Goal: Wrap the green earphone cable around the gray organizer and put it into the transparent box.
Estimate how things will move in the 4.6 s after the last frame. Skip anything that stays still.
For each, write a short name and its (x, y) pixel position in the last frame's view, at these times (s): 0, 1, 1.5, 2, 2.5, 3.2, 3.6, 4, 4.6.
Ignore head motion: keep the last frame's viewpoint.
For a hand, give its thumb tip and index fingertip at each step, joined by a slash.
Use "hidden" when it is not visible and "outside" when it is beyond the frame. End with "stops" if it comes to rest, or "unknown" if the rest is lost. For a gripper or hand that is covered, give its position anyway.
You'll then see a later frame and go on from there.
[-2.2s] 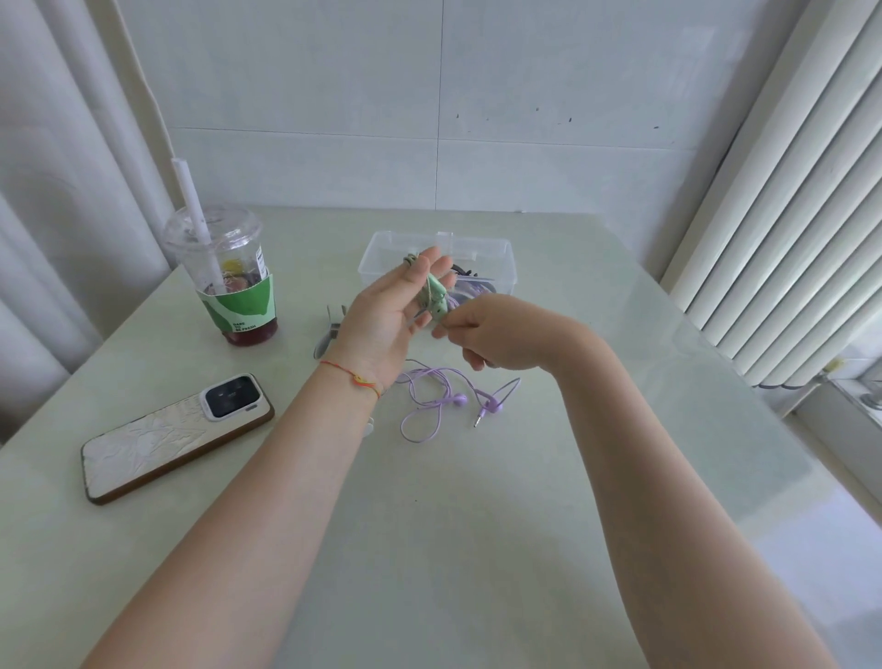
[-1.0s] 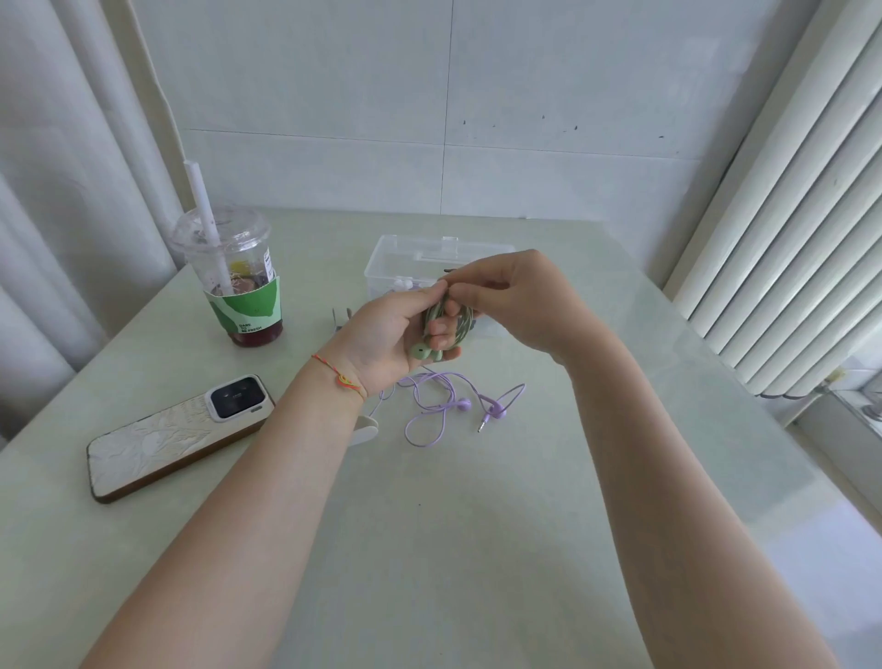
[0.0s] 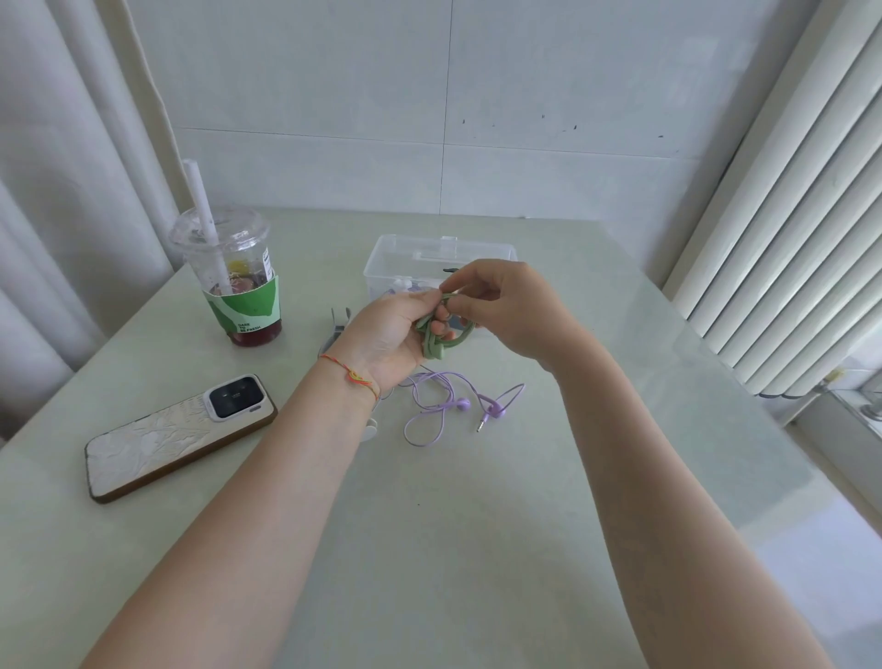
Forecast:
green earphones: (442, 328) (413, 322) (429, 346) (444, 336) (463, 311) (475, 307) (478, 304) (475, 304) (457, 300)
gray cable organizer: (338, 326) hidden hidden (404, 292) (420, 300) (438, 304) (421, 279) (422, 273) (437, 321)
left hand: (442, 295)/(452, 300) (345, 307)/(363, 310) (360, 338)/(369, 329) (401, 303)/(424, 291) (407, 305)/(441, 305) (446, 322)/(449, 295) (432, 283)/(455, 282) (435, 279)/(444, 285) (450, 314)/(456, 288)
right hand: (455, 304)/(446, 294) (429, 295)/(423, 293) (437, 316)/(435, 317) (446, 305)/(442, 304) (468, 280)/(464, 276) (481, 277)/(470, 279) (483, 273)/(472, 275) (480, 270)/(471, 272) (465, 268)/(459, 265)

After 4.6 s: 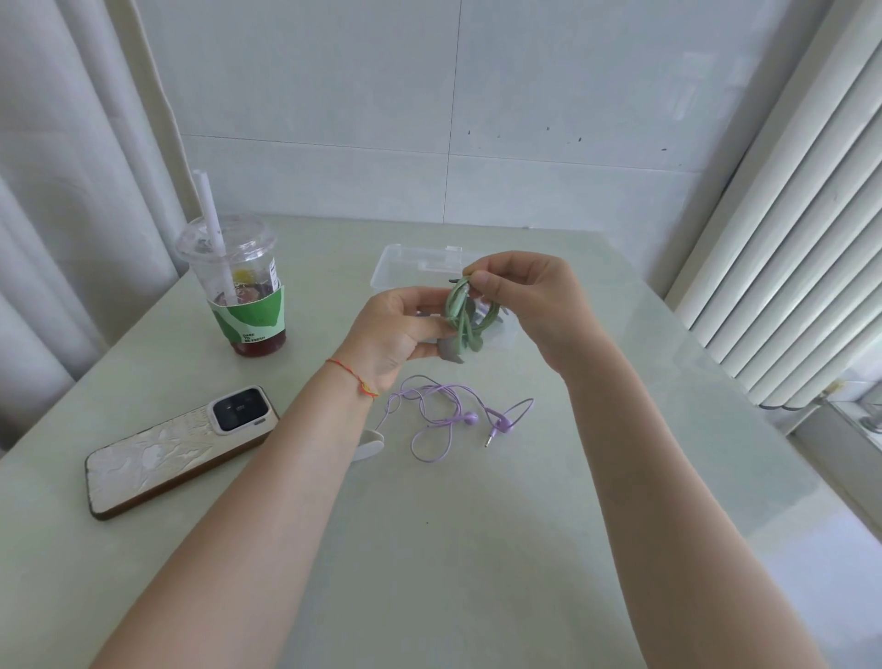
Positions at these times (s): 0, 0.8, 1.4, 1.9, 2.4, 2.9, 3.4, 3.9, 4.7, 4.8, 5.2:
gray cable organizer: (452, 338) (478, 306) (485, 302) (485, 311) (484, 316) (478, 312) (476, 307) (460, 314) (447, 304) (447, 297) (451, 284)
left hand: (460, 328)/(465, 301) (479, 317)/(484, 292) (470, 313)/(486, 290) (477, 324)/(496, 313) (493, 327)/(494, 330) (470, 330)/(474, 304) (458, 316)/(477, 291) (445, 325)/(469, 292) (419, 307)/(434, 304) (427, 304)/(441, 299) (438, 285)/(443, 285)
right hand: (476, 282)/(470, 279) (486, 272)/(481, 267) (489, 273)/(483, 270) (482, 285)/(480, 282) (481, 289)/(477, 286) (476, 283)/(477, 287) (488, 278)/(495, 287) (492, 290)/(490, 291) (483, 305)/(486, 301) (484, 301)/(487, 296) (484, 292)/(490, 291)

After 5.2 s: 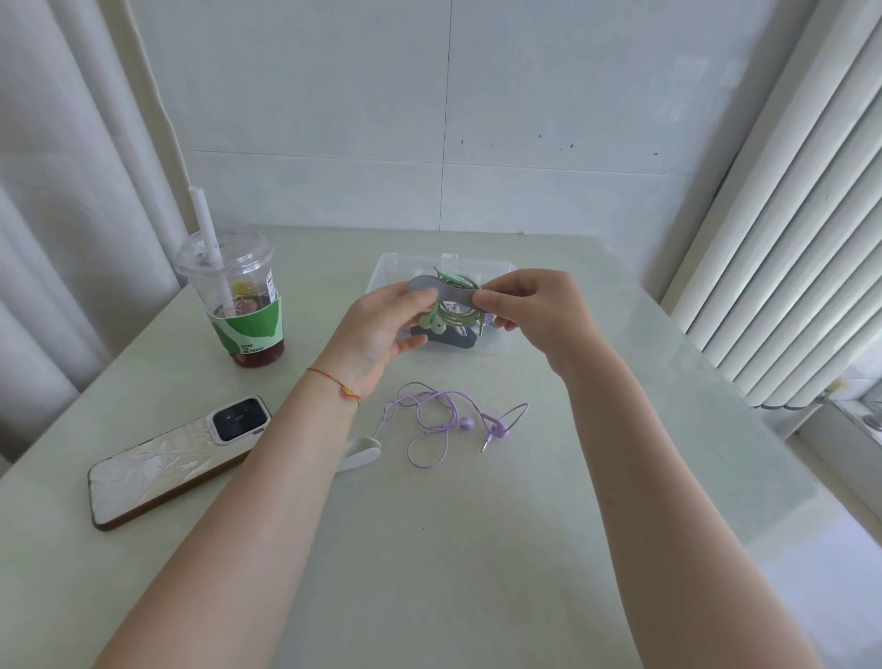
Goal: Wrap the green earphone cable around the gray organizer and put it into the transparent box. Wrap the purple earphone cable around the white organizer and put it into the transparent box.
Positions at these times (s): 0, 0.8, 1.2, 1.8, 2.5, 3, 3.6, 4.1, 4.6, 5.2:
green earphones: (453, 308) (422, 282) (408, 309) (416, 332) stops
gray cable organizer: (444, 291) (421, 284) (420, 310) (411, 320) stops
purple earphones: (449, 418) (449, 418) (449, 418) (455, 420) (451, 373) (466, 379) (480, 357) (458, 372) (452, 346) (458, 379)
left hand: (430, 292)/(434, 292) (388, 300)/(392, 304) (385, 305)/(395, 302) (432, 395)/(433, 381) (429, 311)/(436, 324) (442, 372)/(446, 358) (437, 272)/(441, 296) (400, 302)/(415, 318) (419, 360)/(404, 359) (342, 321)/(348, 315)
right hand: (475, 298)/(481, 297) (452, 283)/(453, 285) (438, 292)/(455, 294) (440, 398)/(460, 393) (448, 334)/(456, 338) (465, 299)/(468, 308) (475, 313)/(471, 313) (472, 314)/(495, 339) (506, 274)/(501, 301) (538, 317)/(531, 304)

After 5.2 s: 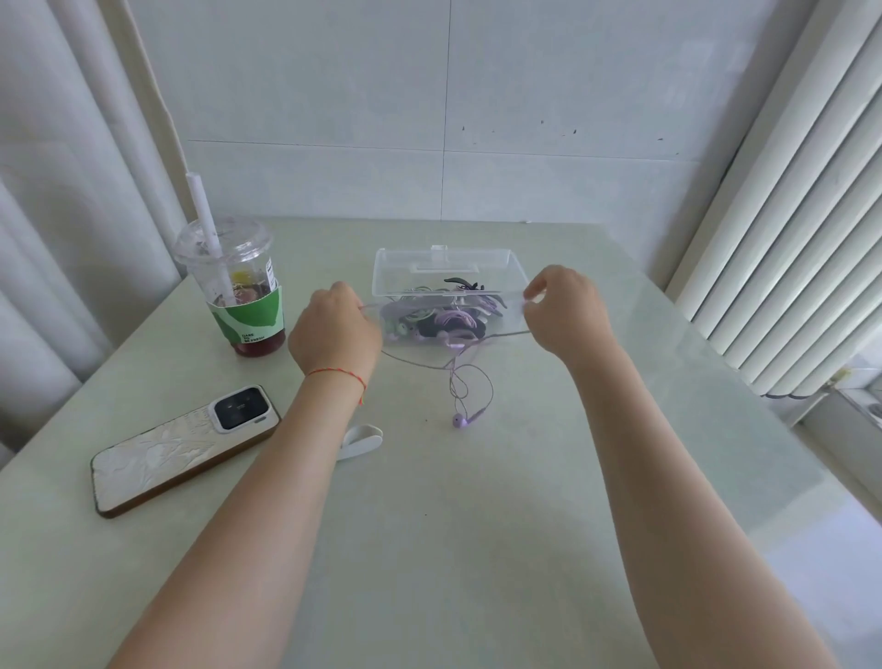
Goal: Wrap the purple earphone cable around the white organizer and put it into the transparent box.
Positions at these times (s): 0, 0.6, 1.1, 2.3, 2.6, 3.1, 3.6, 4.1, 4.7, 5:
purple earphones: (460, 367) (484, 385) (470, 350) (470, 387) (471, 372) (480, 379) (488, 380) (474, 373) (494, 361) (488, 371)
left hand: (343, 310)/(349, 304) (479, 309)/(483, 315) (352, 294)/(356, 302) (391, 300)/(386, 323) (336, 292)/(350, 295) (438, 287)/(447, 299) (386, 283)/(397, 275) (419, 273)/(427, 299) (335, 288)/(343, 275) (429, 298)/(446, 310)
right hand: (541, 304)/(534, 291) (475, 300)/(489, 302) (533, 283)/(529, 299) (481, 330)/(485, 356) (515, 324)/(522, 340) (460, 313)/(456, 315) (474, 312)/(474, 322) (478, 298)/(476, 324) (537, 296)/(546, 307) (488, 305)/(468, 279)

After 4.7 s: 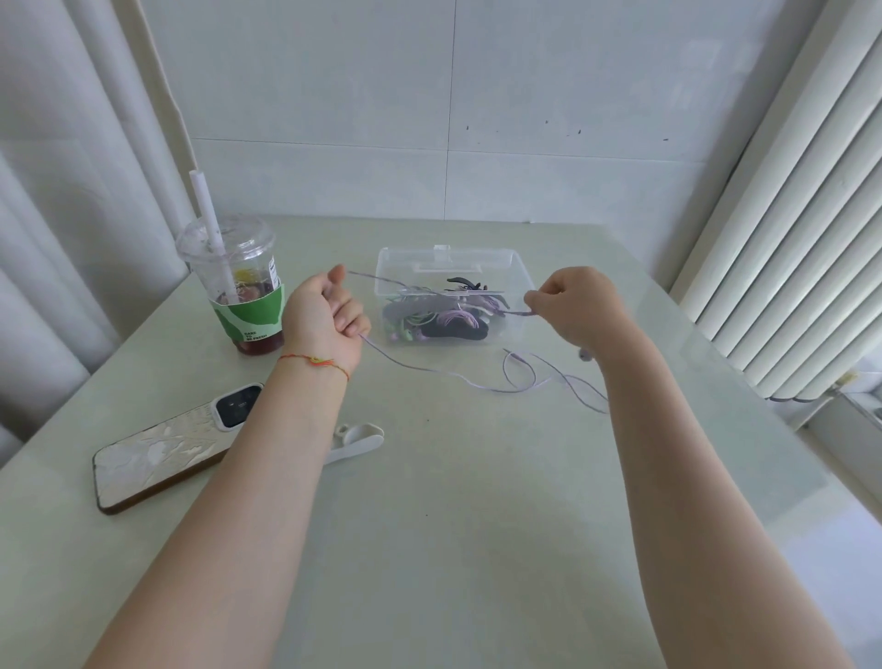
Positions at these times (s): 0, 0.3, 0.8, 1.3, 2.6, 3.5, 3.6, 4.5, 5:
purple earphones: (496, 361) (490, 372) (499, 365) (498, 361) (498, 366) (489, 383) (498, 380) (504, 378) (510, 377)
left hand: (338, 288)/(346, 274) (432, 298)/(448, 311) (395, 269)/(398, 284) (354, 272)/(365, 278) (388, 289)/(396, 298) (455, 319)/(475, 318) (420, 294)/(445, 293) (463, 295)/(464, 338) (455, 314)/(449, 335)
right hand: (540, 296)/(548, 308) (491, 305)/(471, 279) (483, 259)/(481, 288) (511, 279)/(506, 277) (538, 274)/(542, 293) (473, 302)/(460, 291) (478, 315)/(472, 304) (469, 306)/(460, 306) (483, 304)/(453, 294)

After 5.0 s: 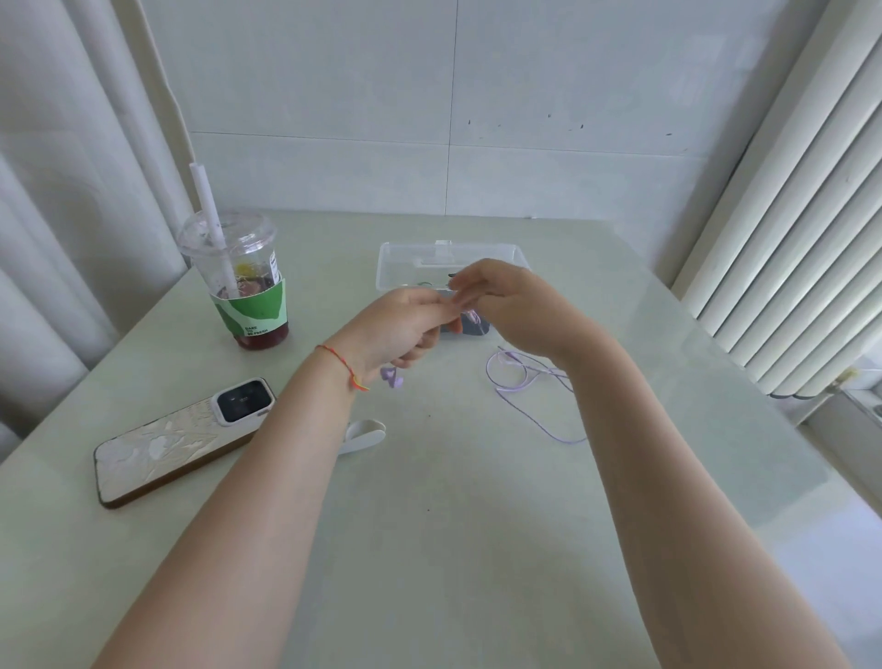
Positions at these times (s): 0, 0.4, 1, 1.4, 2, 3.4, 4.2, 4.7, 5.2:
purple earphones: (513, 372) (507, 373) (512, 355) (505, 367) (509, 342) (508, 360) (504, 376) (510, 368) (510, 369)
left hand: (458, 308)/(451, 329) (453, 305)/(451, 327) (365, 292)/(376, 298) (468, 271)/(482, 305) (405, 284)/(401, 309) (444, 258)/(468, 250) (424, 265)/(440, 259) (441, 291)/(458, 286) (422, 300)/(437, 295)
right hand: (486, 299)/(455, 288) (445, 293)/(463, 323) (502, 300)/(502, 308) (457, 325)/(441, 322) (552, 280)/(540, 281) (487, 293)/(481, 301) (433, 325)/(425, 338) (467, 299)/(464, 306) (454, 308)/(451, 312)

